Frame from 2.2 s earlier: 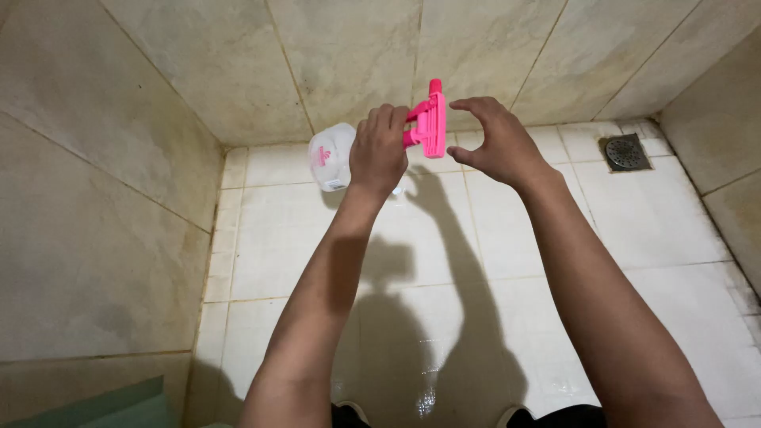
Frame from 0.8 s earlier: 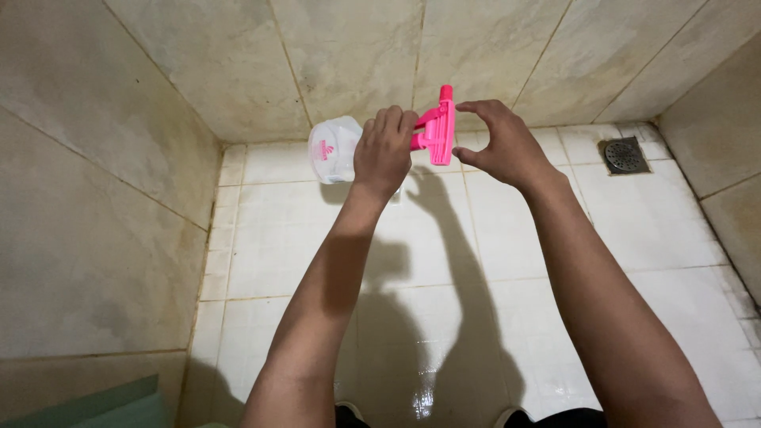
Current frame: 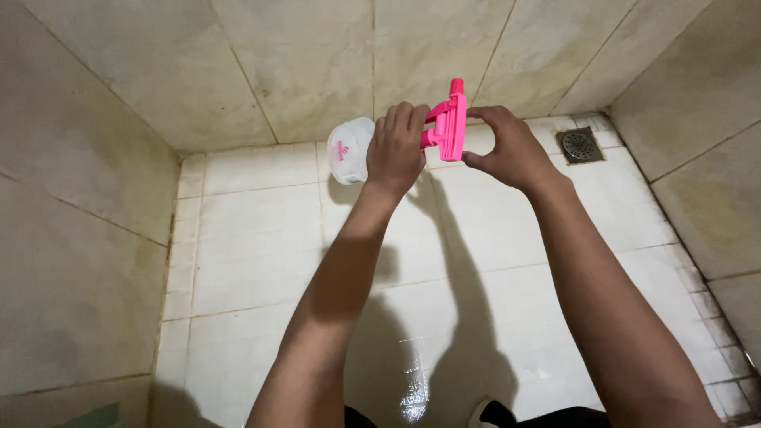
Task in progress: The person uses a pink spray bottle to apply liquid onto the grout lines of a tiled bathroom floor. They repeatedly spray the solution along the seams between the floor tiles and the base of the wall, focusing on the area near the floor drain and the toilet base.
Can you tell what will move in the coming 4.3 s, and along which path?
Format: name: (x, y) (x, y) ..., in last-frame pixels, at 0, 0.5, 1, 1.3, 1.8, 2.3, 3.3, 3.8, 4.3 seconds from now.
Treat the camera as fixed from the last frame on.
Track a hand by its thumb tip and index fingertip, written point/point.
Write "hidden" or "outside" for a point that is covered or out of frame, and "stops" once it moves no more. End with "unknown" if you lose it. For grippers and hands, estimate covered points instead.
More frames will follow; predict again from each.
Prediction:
translucent spray bottle with pink trigger head: (394, 141) (370, 140) (270, 173) (220, 193) (206, 205) (200, 202) (232, 191) (258, 177) (325, 166)
left hand: (420, 136)/(426, 112) (393, 130)/(392, 95) (292, 152)/(265, 117) (243, 170)/(207, 138) (230, 183)/(189, 149) (221, 179)/(191, 150) (258, 171)/(225, 134) (281, 161)/(256, 119) (349, 154)/(340, 120)
right hand: (462, 159)/(468, 113) (444, 155)/(446, 108) (362, 170)/(354, 123) (329, 190)/(317, 141) (298, 204)/(282, 158) (288, 198)/(271, 153) (308, 186)/(294, 141) (323, 181)/(313, 136) (364, 183)/(357, 142)

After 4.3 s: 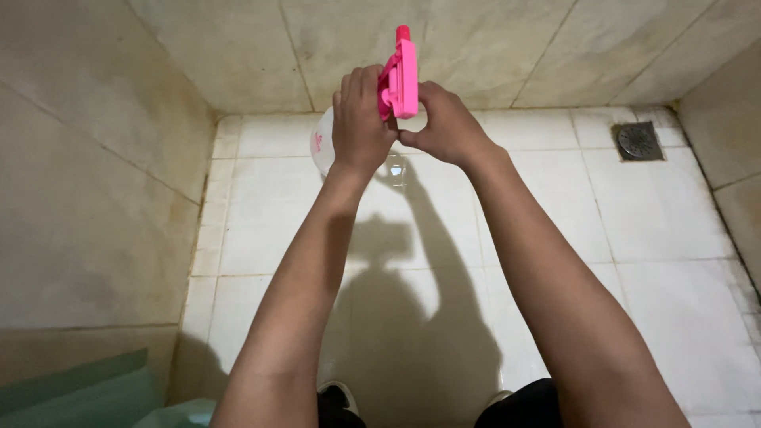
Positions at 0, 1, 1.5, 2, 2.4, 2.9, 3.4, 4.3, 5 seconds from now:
translucent spray bottle with pink trigger head: (364, 117) (445, 136) (455, 131) (460, 155) (462, 152) (468, 152) (514, 154) (505, 153) (506, 156)
left hand: (388, 107)/(384, 70) (460, 123)/(454, 69) (464, 119)/(434, 67) (436, 142)/(454, 106) (455, 127)/(481, 102) (460, 123)/(486, 102) (434, 139)/(453, 95) (430, 141)/(451, 101) (432, 143)/(454, 104)
right hand: (399, 137)/(398, 95) (424, 167)/(436, 138) (442, 169)/(461, 129) (454, 189)/(471, 152) (442, 174)/(488, 126) (453, 136)/(476, 103) (490, 146)/(503, 107) (478, 148)/(489, 110) (477, 152)/(485, 115)

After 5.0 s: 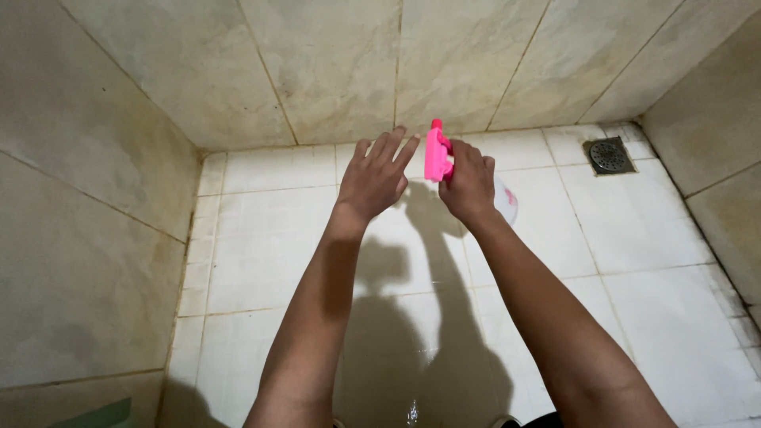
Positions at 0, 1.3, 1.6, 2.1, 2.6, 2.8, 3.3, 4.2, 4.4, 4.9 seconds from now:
translucent spray bottle with pink trigger head: (471, 180) (501, 183) (529, 166) (568, 145) (534, 129) (515, 121) (508, 124) (489, 129) (467, 154) (380, 224)
left hand: (398, 173)/(414, 135) (412, 174)/(430, 136) (411, 175)/(426, 138) (408, 169)/(425, 136) (402, 165)/(415, 131) (396, 166)/(406, 131) (390, 168)/(398, 131) (394, 166)/(403, 131) (391, 167)/(401, 129) (309, 233)/(316, 187)
right hand: (443, 177)/(447, 142) (477, 170)/(483, 135) (508, 156)/(517, 127) (547, 128)/(558, 104) (502, 114)/(509, 88) (490, 112)/(496, 73) (483, 104)/(488, 69) (478, 114)/(497, 66) (451, 144)/(455, 100) (350, 215)/(337, 198)

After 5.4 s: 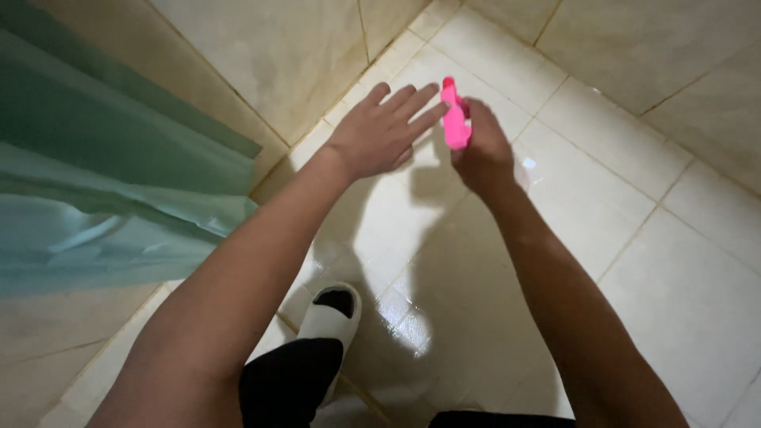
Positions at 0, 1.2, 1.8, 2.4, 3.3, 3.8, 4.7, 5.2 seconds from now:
translucent spray bottle with pink trigger head: (486, 146) (489, 134) (568, 168) (683, 300) outside outside outside outside
left hand: (407, 150)/(444, 102) (385, 155)/(419, 105) (502, 126)/(554, 100) (655, 238)/(705, 236) (760, 305)/outside (671, 273)/(759, 266) (721, 319)/outside outside
right hand: (456, 130)/(459, 100) (456, 124)/(451, 106) (540, 152)/(542, 119) (649, 273)/(697, 235) (757, 355)/outside (752, 339)/outside outside outside

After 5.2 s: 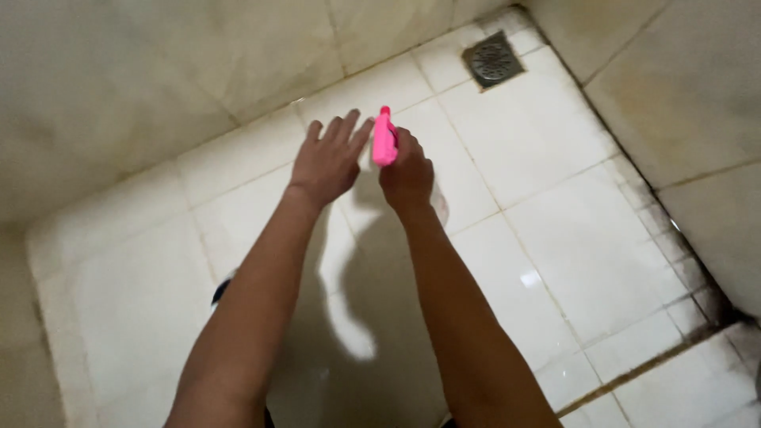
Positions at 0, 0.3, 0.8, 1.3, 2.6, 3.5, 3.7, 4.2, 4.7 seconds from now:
translucent spray bottle with pink trigger head: (410, 177) (453, 167) (477, 150) (498, 161) (516, 173) (510, 163) (516, 170) (504, 162) (507, 156)
left hand: (348, 163)/(367, 117) (410, 137)/(430, 105) (426, 122)/(455, 96) (468, 106)/(490, 92) (485, 131)/(509, 104) (450, 108)/(493, 78) (449, 112)/(493, 84) stops
right hand: (389, 151)/(394, 131) (434, 148)/(446, 121) (460, 139)/(472, 107) (488, 136)/(509, 112) (497, 155)/(534, 117) (499, 142)/(519, 106) (502, 152)/(515, 129) (491, 146)/(509, 109) (494, 133)/(511, 100)

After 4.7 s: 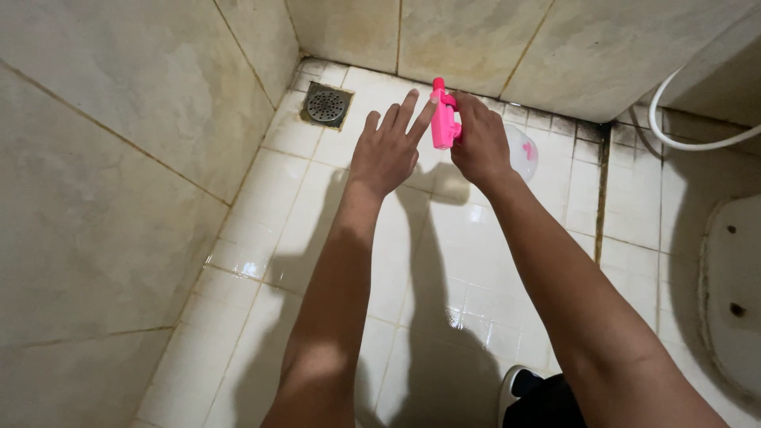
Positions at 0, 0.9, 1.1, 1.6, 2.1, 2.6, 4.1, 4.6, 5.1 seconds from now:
translucent spray bottle with pink trigger head: (483, 138) (464, 139) (467, 140) (472, 139) (470, 141) (470, 141) (467, 154) stops
left hand: (403, 148)/(430, 96) (397, 138)/(423, 89) (398, 137)/(425, 89) (397, 141)/(424, 91) (401, 140)/(427, 94) (392, 146)/(422, 103) (374, 159)/(406, 120) stops
right hand: (455, 130)/(451, 97) (438, 138)/(431, 106) (443, 139)/(435, 118) (445, 136)/(439, 111) (445, 140)/(437, 105) (448, 137)/(436, 102) (441, 152)/(433, 135) (444, 155)/(432, 136) (444, 153)/(431, 129)

